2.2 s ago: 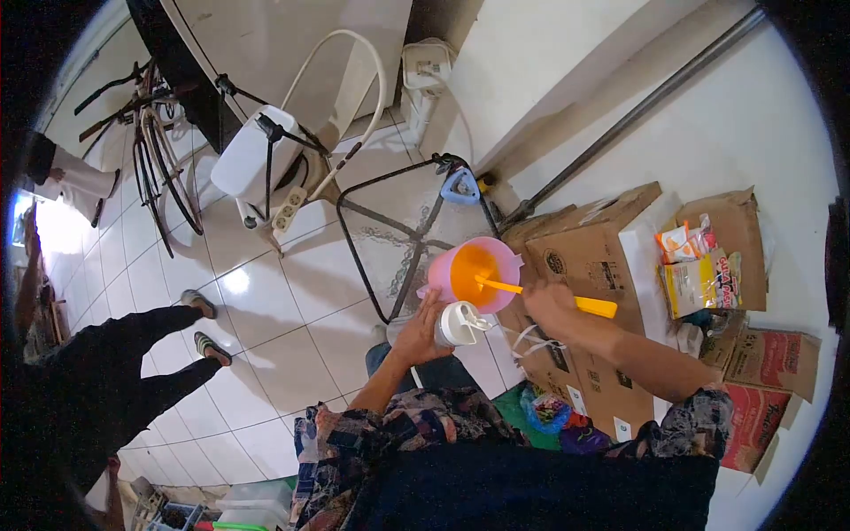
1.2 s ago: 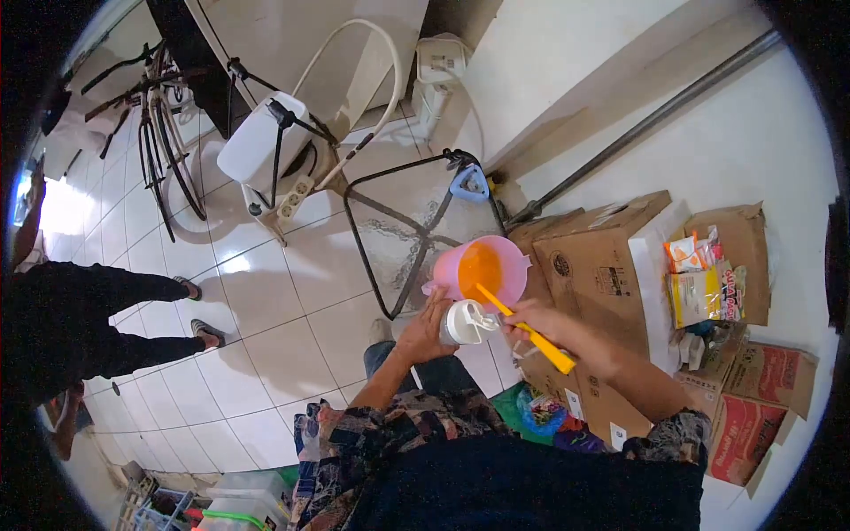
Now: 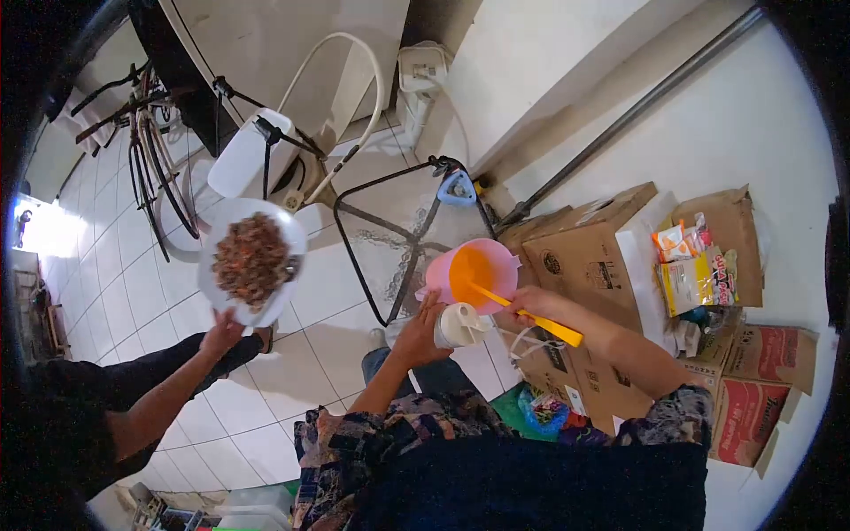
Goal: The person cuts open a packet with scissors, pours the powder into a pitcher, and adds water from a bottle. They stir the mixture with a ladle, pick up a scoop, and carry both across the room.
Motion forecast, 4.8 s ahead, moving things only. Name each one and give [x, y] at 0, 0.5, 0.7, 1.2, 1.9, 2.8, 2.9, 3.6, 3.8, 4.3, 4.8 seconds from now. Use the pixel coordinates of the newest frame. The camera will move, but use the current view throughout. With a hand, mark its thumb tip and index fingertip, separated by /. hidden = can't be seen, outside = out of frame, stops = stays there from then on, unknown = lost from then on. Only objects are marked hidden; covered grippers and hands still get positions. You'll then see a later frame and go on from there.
clear water bottle with white lid: [456, 327] [457, 326] [458, 326] [457, 326] [456, 326] [456, 325] [458, 325] [457, 326] [457, 325] [442, 327] [426, 328]
right hand: [505, 304]/[504, 306] [512, 311]/[512, 305] [505, 311]/[502, 304] [505, 312]/[496, 306] [484, 304]/[481, 293] [515, 309]/[517, 306] [506, 303]/[507, 301] [514, 306]/[512, 306] [519, 312]/[514, 307] [490, 302]/[494, 299] [505, 302]/[506, 305]

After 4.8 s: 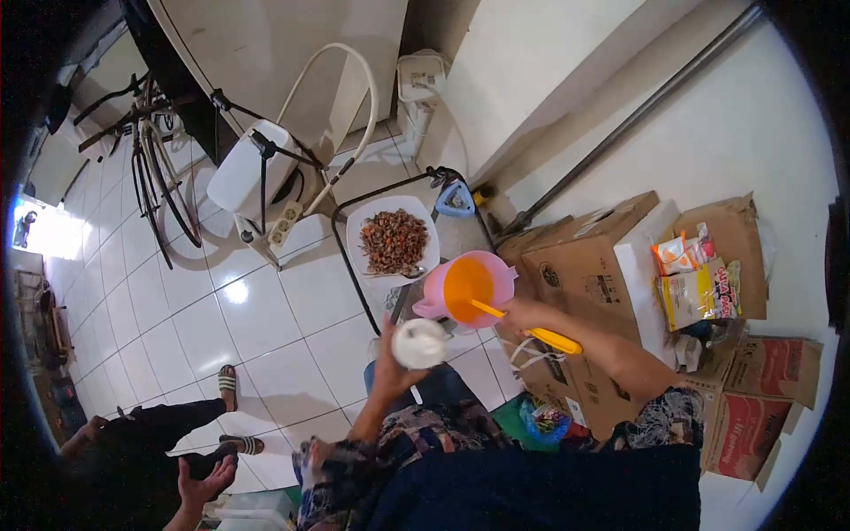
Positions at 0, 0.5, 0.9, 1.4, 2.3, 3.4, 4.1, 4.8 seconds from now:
clear water bottle with white lid: [418, 344] [256, 406] [245, 411] hidden hidden hidden hidden hidden
left hand: [433, 371]/[412, 324] [260, 416]/[240, 417] [240, 421]/[223, 424] [230, 410]/[213, 412] [437, 308]/[429, 300] stops

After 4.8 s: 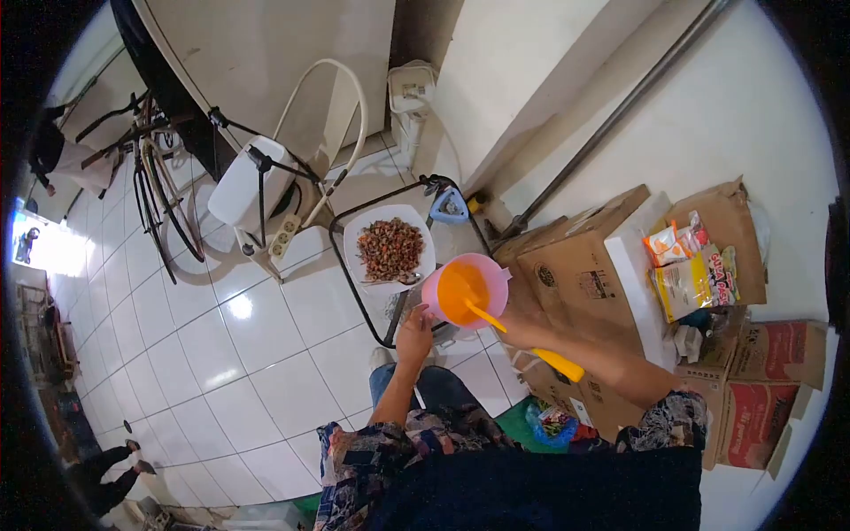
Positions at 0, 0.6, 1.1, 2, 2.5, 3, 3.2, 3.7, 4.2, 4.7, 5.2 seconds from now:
yellow long-handled ladle: [502, 328] [505, 341] [497, 339] [490, 343] [492, 343] [495, 348] [496, 345] [494, 347] [497, 341] [505, 333] [502, 327]
left hand: [431, 311]/[427, 301] [431, 310]/[427, 301] [432, 310]/[427, 302] [433, 310]/[428, 302] [432, 311]/[427, 303] [432, 310]/[427, 303] [432, 310]/[426, 301] [430, 306]/[425, 300] [428, 295]/[427, 312] [437, 295]/[438, 313] [413, 305]/[420, 312]
right hand: [501, 325]/[493, 318] [513, 359]/[507, 334] [502, 373]/[506, 348] [482, 378]/[495, 355] [483, 379]/[495, 358] [484, 380]/[498, 358] [485, 381]/[498, 359] [486, 380]/[497, 357] [491, 385]/[497, 367] [495, 381]/[506, 361] [499, 384]/[508, 364]

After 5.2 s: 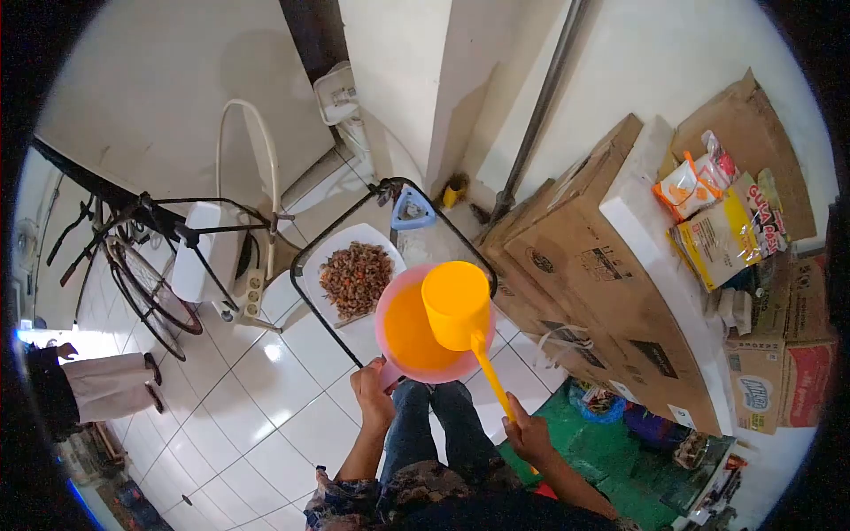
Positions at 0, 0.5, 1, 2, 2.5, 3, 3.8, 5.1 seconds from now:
pink plastic pitcher: [432, 327] [408, 330] [378, 352] [315, 381] [286, 385] [269, 368] [262, 414] hidden
yellow long-handled ladle: [483, 361] [469, 363] [441, 385] [430, 392] [441, 333] [422, 316] stops
left hand: [366, 358]/[382, 360] [345, 380]/[349, 374] [313, 412]/[322, 404] [270, 449]/[284, 445] [230, 441]/[243, 436] [226, 412]/[219, 403] [177, 487]/[203, 487] unknown
right hand: [504, 419]/[512, 391] [507, 429]/[513, 399] [499, 451]/[501, 424] [479, 461]/[471, 434] [434, 357]/[434, 352] [405, 333]/[409, 332] [768, 256]/[773, 251] unknown

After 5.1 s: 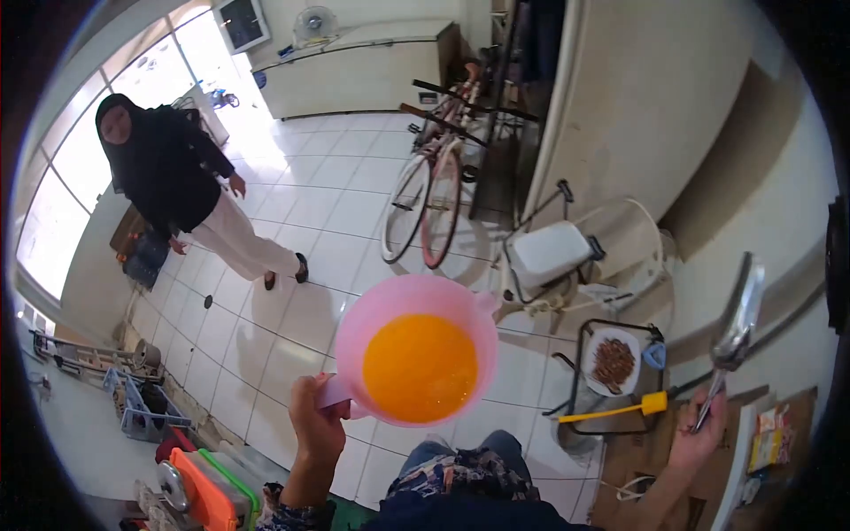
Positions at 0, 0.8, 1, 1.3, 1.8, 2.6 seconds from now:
pink plastic pitcher: [416, 350] [232, 143] [239, 115] [254, 83] [270, 53] [307, 28]
metal scoop: [734, 332] [314, 90] [318, 77] [348, 62] [338, 44] [357, 36]
left hand: [311, 368]/[319, 386] [195, 160]/[200, 162] [210, 127]/[212, 129] [232, 90]/[234, 92] [253, 55]/[254, 57] [294, 30]/[296, 31]
right hand: [721, 397]/[719, 378] [313, 103]/[315, 105] [313, 90]/[315, 93] [340, 73]/[342, 74] [331, 51]/[331, 54] [351, 40]/[352, 41]

